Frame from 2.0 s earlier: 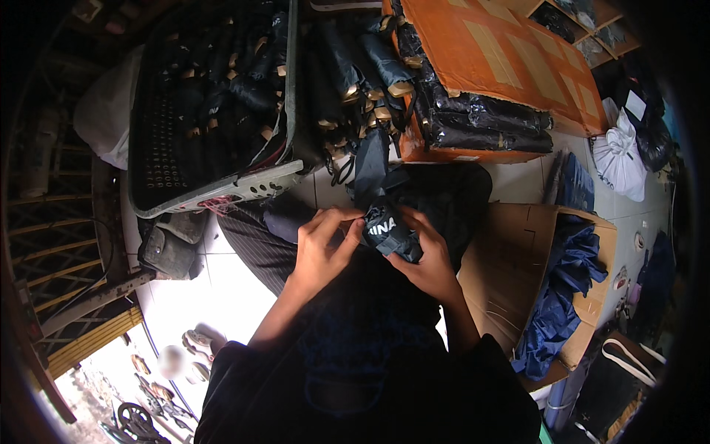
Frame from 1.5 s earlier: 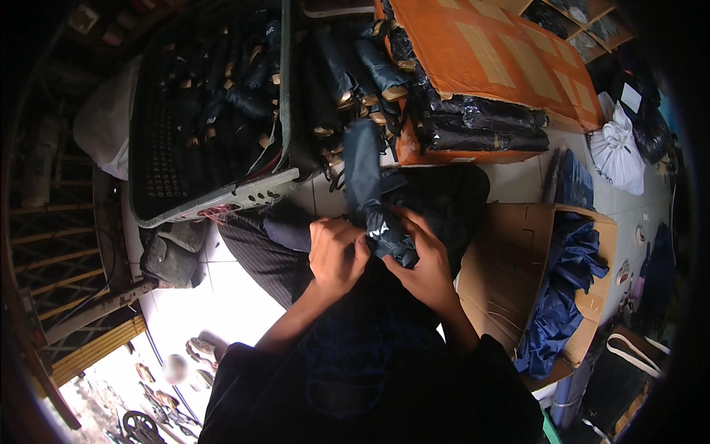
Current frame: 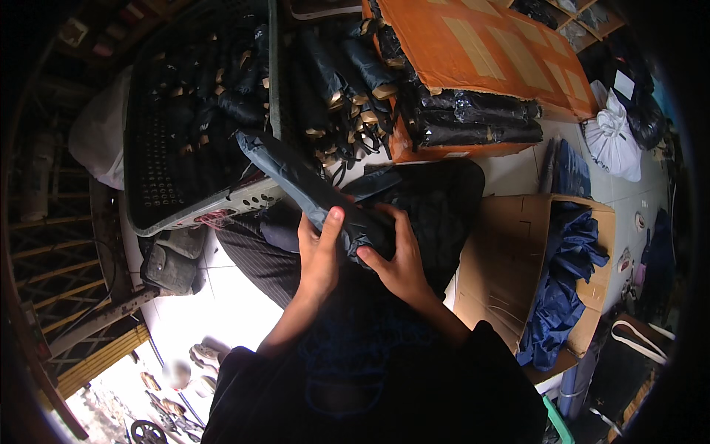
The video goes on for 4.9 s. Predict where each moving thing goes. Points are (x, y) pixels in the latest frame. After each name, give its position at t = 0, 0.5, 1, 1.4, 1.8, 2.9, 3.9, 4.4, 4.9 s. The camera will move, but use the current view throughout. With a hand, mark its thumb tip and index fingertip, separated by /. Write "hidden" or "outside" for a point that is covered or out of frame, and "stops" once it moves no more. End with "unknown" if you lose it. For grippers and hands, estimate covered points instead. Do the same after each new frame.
dark folded umbrella with wooden handle: (355, 231) (342, 229) (332, 228) (344, 236) (336, 226) (325, 218) (350, 229) (338, 220) (328, 216)
grey-blue umbrella sleeve: (300, 183) (284, 195) (281, 198) (288, 189) (286, 184) (282, 186) (316, 171) (305, 174) (296, 182)
left hand: (337, 209)/(335, 194) (343, 217)/(330, 194) (328, 213)/(318, 193) (339, 227)/(327, 188) (340, 222)/(327, 181) (337, 206)/(333, 194) (351, 230)/(352, 206) (355, 217)/(354, 209) (346, 220)/(344, 209)
right hand: (355, 249)/(379, 209) (355, 265)/(378, 220) (358, 253)/(357, 227) (380, 233)/(382, 211) (366, 235)/(366, 204) (360, 246)/(369, 232) (345, 254)/(348, 212) (346, 256)/(348, 228) (347, 256)/(352, 228)

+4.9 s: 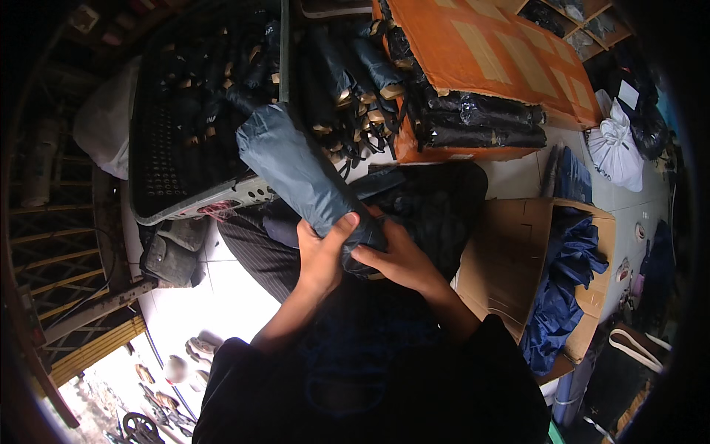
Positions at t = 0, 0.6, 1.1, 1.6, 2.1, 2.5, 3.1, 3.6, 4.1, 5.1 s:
dark folded umbrella with wooden handle: (333, 211) (338, 199) (341, 189) (331, 187) (331, 181) (320, 192) (303, 181) (333, 184) (357, 187) (373, 68)
grey-blue umbrella sleeve: (302, 175) (323, 180) (325, 162) (318, 171) (324, 172) (316, 186) (299, 174) (330, 178) (353, 183) (370, 64)
left hand: (351, 215)/(349, 204) (373, 232)/(368, 219) (371, 217)/(376, 196) (356, 218)/(366, 196) (362, 219)/(372, 208) (330, 209)/(349, 187) (299, 182)/(330, 181) (325, 180)/(356, 186) (386, 210)/(384, 200) (373, 250)/(378, 226)
right hand: (350, 251)/(355, 224) (360, 245)/(365, 219) (365, 235)/(358, 238) (356, 231)/(368, 192) (352, 235)/(362, 206) (355, 249)/(349, 210) (362, 241)/(362, 222) (351, 245)/(375, 229) (419, 223)/(406, 189) (398, 113)/(409, 91)

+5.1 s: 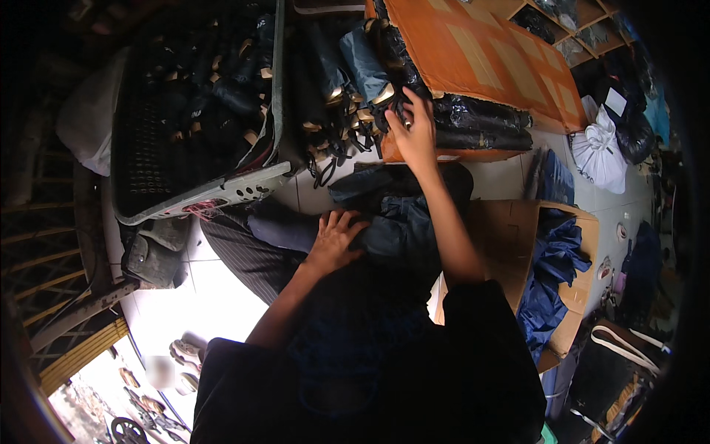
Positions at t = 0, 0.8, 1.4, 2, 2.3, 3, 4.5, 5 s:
dark folded umbrella with wooden handle: (237, 97) (237, 97) (237, 97) (237, 90) (235, 93) (229, 89) (366, 251) (369, 249)
grey-blue umbrella sleeve: (379, 235) (333, 219) (317, 233) (309, 216) (309, 218) (313, 217) (341, 206) (341, 195)
left hand: (359, 249)/(365, 225) (307, 214)/(305, 214) (299, 241)/(297, 220) (326, 257)/(315, 237) (322, 252)/(316, 239) (316, 250)/(315, 239) (339, 233)/(336, 225) (343, 236)/(348, 228)
right hand: (389, 113)/(402, 91) (391, 202)/(390, 193) (329, 229)/(329, 222) (229, 95)/(243, 77) (237, 120)/(248, 98) (216, 89)/(224, 90) (373, 276)/(363, 236) (372, 265)/(371, 220)

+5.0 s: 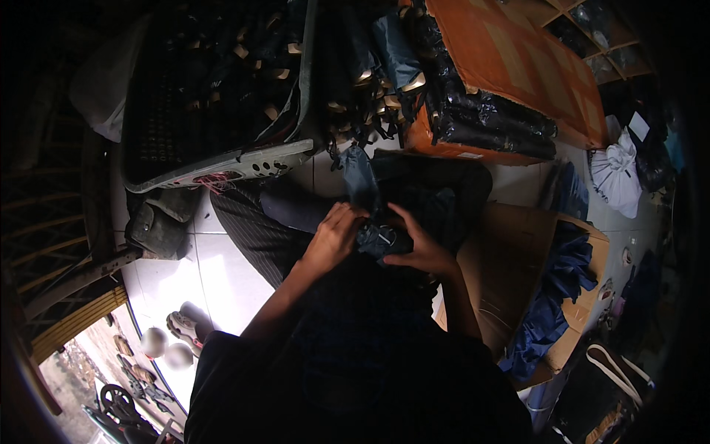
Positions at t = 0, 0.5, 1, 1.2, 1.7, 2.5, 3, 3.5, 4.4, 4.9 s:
dark folded umbrella with wooden handle: (383, 239) (387, 232) (381, 233) (382, 233) (388, 240) (397, 234) (390, 234) (396, 233) (384, 234) (378, 234)
grey-blue umbrella sleeve: (359, 181) (361, 171) (355, 171) (355, 171) (362, 177) (389, 160) (378, 166) (375, 163) (370, 152) (345, 143)
left hand: (358, 224)/(363, 216) (361, 217)/(362, 206) (349, 223)/(352, 210) (350, 225)/(350, 215) (366, 227)/(368, 218) (378, 224)/(379, 224) (372, 220)/(372, 211) (379, 224)/(377, 220) (373, 199)/(376, 187) (352, 188)/(359, 172)
right hand: (384, 256)/(387, 210) (390, 249)/(389, 212) (378, 253)/(384, 213) (372, 253)/(384, 212) (382, 238)/(391, 213) (385, 238)/(403, 211) (375, 240)/(398, 207) (382, 245)/(403, 208) (370, 228)/(399, 198) (372, 234)/(380, 195)

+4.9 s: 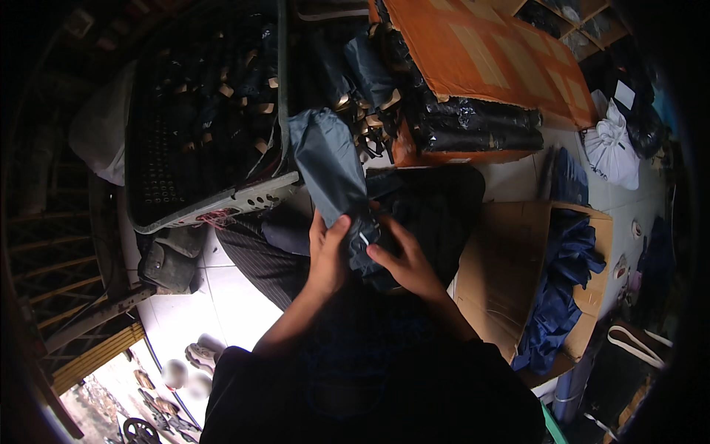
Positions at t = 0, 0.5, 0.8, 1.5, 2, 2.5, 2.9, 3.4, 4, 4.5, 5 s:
dark folded umbrella with wooden handle: (372, 251) (372, 251) (368, 252) (363, 235) (365, 245) (362, 234) (357, 229) (350, 212) (344, 204) (349, 205) (339, 206)
grey-blue umbrella sleeve: (330, 169) (329, 169) (323, 168) (316, 155) (329, 159) (316, 169) (319, 169) (316, 170) (309, 169) (320, 168) (316, 183)
left hand: (340, 211)/(346, 194) (348, 221)/(357, 213) (346, 224)/(356, 203) (352, 202)/(351, 183) (367, 218)/(375, 192) (358, 214)/(362, 186) (361, 208)/(366, 197) (352, 203)/(355, 172) (345, 210)/(352, 182) (365, 227)/(371, 195) (355, 232)/(365, 191)
right hand: (366, 251)/(370, 213) (366, 258)/(377, 223) (365, 255)/(377, 222) (361, 244)/(367, 204) (370, 250)/(361, 232) (358, 257)/(363, 197) (357, 257)/(356, 220) (368, 239)/(354, 204) (360, 232)/(365, 196) (369, 239)/(362, 201) (358, 241)/(353, 204)

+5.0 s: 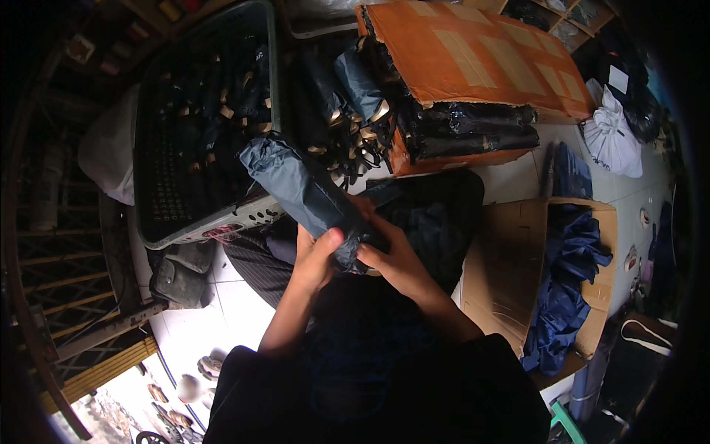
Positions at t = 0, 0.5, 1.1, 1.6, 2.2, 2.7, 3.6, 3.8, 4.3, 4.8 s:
dark folded umbrella with wooden handle: (328, 216) (343, 208) (323, 200) (320, 213) (340, 212) (313, 205) (313, 106) (306, 105) stops
grey-blue umbrella sleeve: (305, 196) (328, 185) (311, 182) (313, 206) (335, 207) (308, 201) (310, 101) stops
grey-blue umbrella sleeve: hidden hidden hidden hidden hidden hidden hidden (365, 202) (381, 199) (362, 206)
left hand: (344, 240)/(356, 201) (358, 231)/(359, 212) (350, 225)/(351, 204) (358, 242)/(352, 205) (363, 237)/(365, 219) (339, 229)/(331, 215) (336, 205)/(337, 193) (339, 216)/(342, 208) (352, 214)/(353, 201) (350, 228)/(346, 221)
right hand: (351, 249)/(347, 215) (360, 232)/(346, 216) (350, 240)/(340, 223) (372, 237)/(345, 211) (419, 197)/(384, 194) (369, 228)/(371, 226) (311, 128)/(324, 111) (345, 145)/(351, 124) (428, 212)/(434, 195) (387, 186)/(393, 171)

